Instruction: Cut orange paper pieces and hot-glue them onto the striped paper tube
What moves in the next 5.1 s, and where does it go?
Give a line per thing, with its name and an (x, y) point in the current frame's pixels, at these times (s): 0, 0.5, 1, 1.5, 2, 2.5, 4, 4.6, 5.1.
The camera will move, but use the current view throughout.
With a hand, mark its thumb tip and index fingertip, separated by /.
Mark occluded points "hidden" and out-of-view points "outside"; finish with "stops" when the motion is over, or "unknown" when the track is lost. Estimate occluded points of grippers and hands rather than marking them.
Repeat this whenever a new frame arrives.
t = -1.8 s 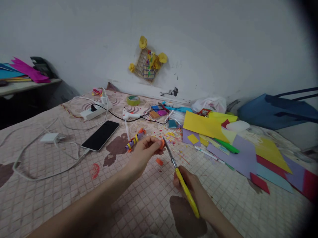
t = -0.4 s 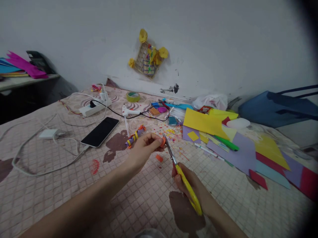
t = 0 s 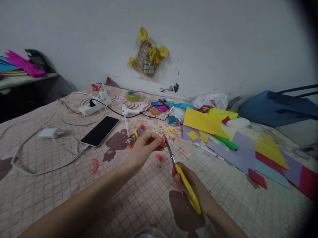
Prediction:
yellow and red handled scissors: (178, 169) (182, 165) (183, 164) (178, 169) (178, 168) (178, 168) (192, 159) stops
small orange paper piece: (163, 141) (164, 142) (165, 142) (163, 140) (163, 140) (164, 140) (178, 166) (176, 165) (173, 157)
left hand: (164, 139)/(162, 142) (165, 140)/(162, 144) (166, 142)/(164, 145) (165, 140)/(162, 142) (164, 140)/(163, 143) (165, 140)/(162, 143) (176, 163)/(182, 161) (180, 169)/(175, 171) (176, 157)/(170, 160)
right hand: (171, 172)/(175, 179) (177, 169)/(176, 177) (179, 168)/(175, 173) (171, 174)/(175, 178) (171, 175)/(175, 178) (171, 175)/(175, 179) (180, 166)/(183, 167) (177, 163)/(183, 164) (180, 160)/(181, 165)

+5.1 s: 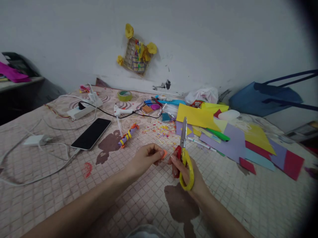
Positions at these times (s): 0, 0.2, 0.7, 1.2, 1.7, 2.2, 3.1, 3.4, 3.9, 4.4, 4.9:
yellow and red handled scissors: (183, 154) (183, 154) (170, 164) stops
small orange paper piece: (164, 154) (165, 154) (154, 138) stops
left hand: (167, 153)/(163, 157) (167, 153)/(163, 156) (154, 137)/(153, 141) (154, 137)/(153, 141) (154, 137)/(153, 141) (154, 137)/(154, 141) (153, 136)/(152, 140) (152, 136)/(152, 139) (154, 137)/(153, 140) stops
right hand: (172, 155)/(173, 160) (174, 154)/(174, 163) (165, 168)/(167, 177) (162, 171)/(167, 176) (161, 171)/(167, 176) (161, 171)/(167, 175) (162, 171)/(168, 176) (163, 171)/(168, 176) (165, 168)/(168, 173) stops

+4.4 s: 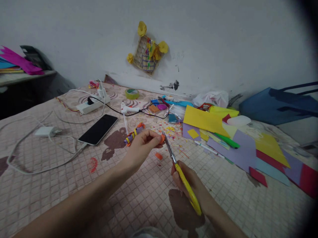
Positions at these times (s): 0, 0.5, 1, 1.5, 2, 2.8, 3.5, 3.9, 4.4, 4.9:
yellow and red handled scissors: (178, 168) (178, 168) (179, 166) (177, 167) (188, 158) (195, 157) (184, 163) (179, 168) stops
small orange paper piece: (162, 139) (162, 139) (161, 138) (161, 137) (170, 153) (176, 162) (164, 140) (162, 137) stops
left hand: (163, 137)/(161, 141) (163, 138)/(160, 140) (162, 137)/(160, 140) (163, 138)/(161, 140) (172, 153)/(172, 153) (179, 163)/(174, 164) (165, 140)/(162, 143) (162, 137)/(160, 140) (160, 136)/(160, 139) (162, 138)/(162, 141)
right hand: (170, 173)/(175, 179) (171, 172)/(176, 178) (171, 172)/(178, 179) (170, 172)/(174, 179) (180, 161)/(179, 169) (180, 161)/(185, 162) (178, 165)/(179, 173) (171, 173)/(177, 176) stops

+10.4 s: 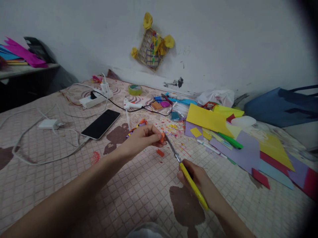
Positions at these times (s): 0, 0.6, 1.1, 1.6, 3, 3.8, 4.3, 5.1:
yellow and red handled scissors: (183, 167) (183, 165) (188, 157) (189, 157) (182, 167) stops
small orange paper piece: (162, 138) (161, 139) (154, 146) (156, 149) stops
small orange paper piece: (160, 153) (160, 153) (160, 153) (154, 137) (165, 139) stops
left hand: (165, 137)/(161, 139) (164, 138)/(160, 140) (156, 144)/(160, 144) (161, 140)/(162, 141) (168, 138)/(164, 141) (168, 138)/(165, 142) (169, 137)/(165, 141) (166, 136)/(164, 139)
right hand: (174, 173)/(183, 178) (175, 170)/(182, 176) (181, 163)/(185, 167) (181, 160)/(185, 166) (175, 171)/(181, 177) stops

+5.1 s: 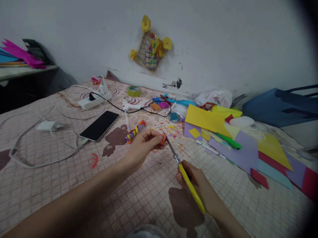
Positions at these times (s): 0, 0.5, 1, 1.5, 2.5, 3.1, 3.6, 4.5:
yellow and red handled scissors: (181, 168) (184, 165) (184, 164) (182, 167) (181, 168) (182, 169) (182, 168) (190, 159)
small orange paper piece: (163, 139) (163, 140) (164, 139) (162, 138) (164, 141) (164, 141) (163, 140) (168, 152)
left hand: (165, 137)/(163, 140) (165, 137)/(161, 139) (166, 140)/(166, 138) (166, 138)/(162, 140) (167, 141)/(162, 142) (166, 140)/(162, 142) (165, 138)/(161, 140) (171, 152)/(168, 153)
right hand: (172, 175)/(181, 179) (176, 169)/(181, 176) (175, 170)/(182, 176) (173, 173)/(179, 177) (173, 174)/(180, 179) (173, 176)/(181, 180) (174, 176)/(181, 180) (181, 164)/(183, 171)

